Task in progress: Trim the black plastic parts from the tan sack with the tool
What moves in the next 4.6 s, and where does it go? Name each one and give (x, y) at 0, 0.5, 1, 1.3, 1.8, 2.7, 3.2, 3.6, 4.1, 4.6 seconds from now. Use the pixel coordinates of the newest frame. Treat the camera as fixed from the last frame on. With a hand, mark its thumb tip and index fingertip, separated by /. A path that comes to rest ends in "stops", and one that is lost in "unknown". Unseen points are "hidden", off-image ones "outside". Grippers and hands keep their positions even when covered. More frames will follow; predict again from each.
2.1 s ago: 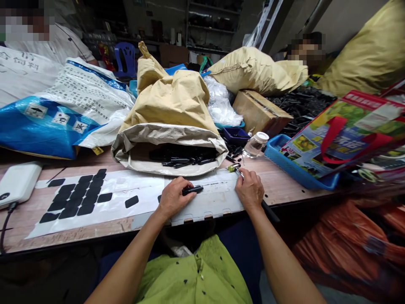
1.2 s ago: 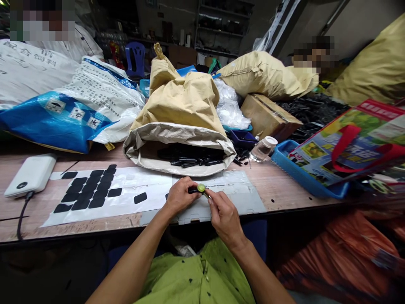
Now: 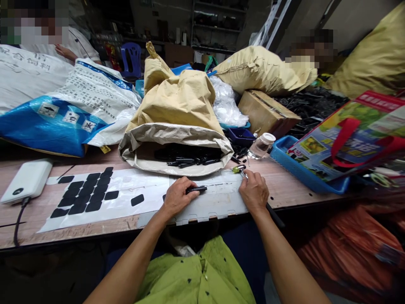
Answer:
small hammer with green head: (239, 170) (239, 169) (239, 170) (239, 170) (240, 170) (204, 184) (206, 182) (228, 177) (237, 171) (238, 171)
black plastic part: (196, 189) (205, 239) hidden hidden hidden hidden hidden hidden hidden hidden
black plastic part: hidden hidden hidden hidden (191, 168) (194, 189) (195, 189) (195, 191) (195, 190) (209, 247)
left hand: (197, 191)/(197, 189) (206, 244)/(206, 248) unknown
right hand: (246, 178)/(244, 172) (246, 178)/(245, 172) (245, 178)/(244, 172) (246, 178)/(244, 172) (245, 178)/(244, 172) (211, 195)/(205, 185) (213, 193)/(207, 183) (235, 186)/(232, 178) (243, 179)/(242, 172) (243, 179)/(242, 172)

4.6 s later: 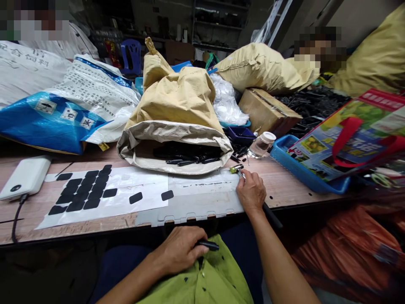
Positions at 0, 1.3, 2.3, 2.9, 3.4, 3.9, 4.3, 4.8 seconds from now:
small hammer with green head: (237, 170) (237, 169) (212, 180) (205, 184) (233, 174) (240, 170) stops
black plastic part: hidden (189, 171) (196, 188) (194, 188) (197, 189) (197, 188) (196, 188) (208, 248)
left hand: (205, 245)/(207, 244) (186, 172)/(186, 170) (194, 191)/(194, 186) (193, 191)/(195, 186) (192, 192)/(194, 186) (193, 191)/(194, 186) (194, 191)/(195, 186) (204, 245)/(206, 245)
right hand: (243, 178)/(242, 171) (243, 178)/(242, 171) (219, 190)/(214, 182) (211, 196)/(205, 186) (240, 183)/(237, 176) (246, 178)/(245, 171) stops

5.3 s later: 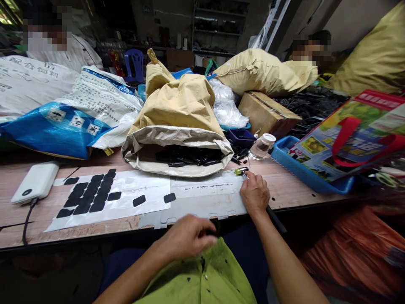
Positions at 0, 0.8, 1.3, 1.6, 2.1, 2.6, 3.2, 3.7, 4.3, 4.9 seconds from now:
small hammer with green head: (242, 171) (241, 171) (242, 169) (217, 176) (195, 189) (209, 181) (232, 173) stops
black plastic part: hidden (193, 182) (192, 189) (192, 190) (187, 190) (192, 190) (193, 190) (199, 241) hidden hidden
left hand: (211, 232)/(213, 224) (189, 182)/(190, 179) (192, 192)/(193, 187) (193, 192)/(193, 188) (193, 193)/(194, 188) (193, 193)/(194, 188) (193, 193)/(194, 189) (196, 243)/(199, 240) (206, 203)/(205, 205) (182, 167)/(180, 164)
right hand: (247, 179)/(246, 173) (247, 179)/(246, 173) (247, 179)/(245, 171) (222, 186)/(218, 177) (204, 197)/(197, 187) (217, 192)/(211, 183) (239, 182)/(236, 175) stops

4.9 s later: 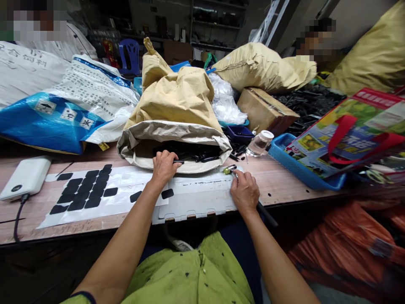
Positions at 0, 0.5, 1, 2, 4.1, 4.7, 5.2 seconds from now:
small hammer with green head: (230, 170) (230, 169) (210, 173) (219, 172) (231, 170) stops
black plastic part: (178, 161) (192, 185) (191, 185) (192, 184) hidden hidden hidden
sack with white rim: (180, 242) (180, 242) (180, 242) (180, 242) (198, 232) (190, 242) (189, 242)
left hand: (180, 163)/(178, 160) (196, 189)/(194, 184) (194, 188)/(192, 183) (194, 187)/(192, 185) (191, 238)/(189, 241) (180, 223)/(179, 218) unknown
right hand: (236, 178)/(234, 171) (236, 178)/(234, 171) (219, 182)/(214, 175) (226, 181)/(222, 174) (236, 177)/(235, 171) stops

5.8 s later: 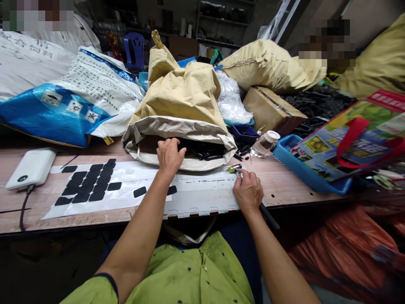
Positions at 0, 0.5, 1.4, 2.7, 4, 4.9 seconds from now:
small hammer with green head: (235, 169) (235, 169) (208, 177) (241, 168) stops
black plastic part: hidden (187, 156) (197, 184) (198, 184) hidden hidden
left hand: (185, 149)/(180, 145) (188, 160)/(187, 157) (197, 188)/(197, 182) (198, 187)/(197, 182) (216, 213)/(211, 216) (198, 186)/(196, 182)
right hand: (240, 177)/(240, 171) (240, 177)/(240, 171) (214, 186)/(209, 179) (246, 176)/(246, 171) stops

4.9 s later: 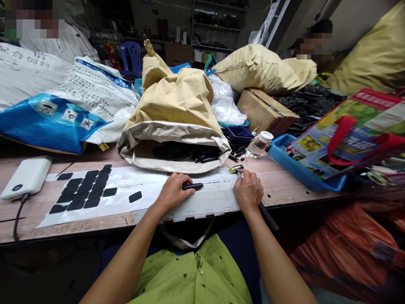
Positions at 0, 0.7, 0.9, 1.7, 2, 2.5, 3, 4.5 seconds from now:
small hammer with green head: (237, 170) (201, 180) (195, 183) (234, 173) stops
left hand: (193, 188)/(192, 185) (192, 191)/(192, 186) (192, 191)/(191, 187) (193, 192)/(192, 186) (194, 191)/(192, 187) (189, 235)/(190, 232) (207, 206)/(207, 207) (185, 181)/(186, 179)
right hand: (241, 177)/(241, 171) (209, 189)/(204, 182) (204, 192)/(199, 184) (240, 180)/(238, 175) stops

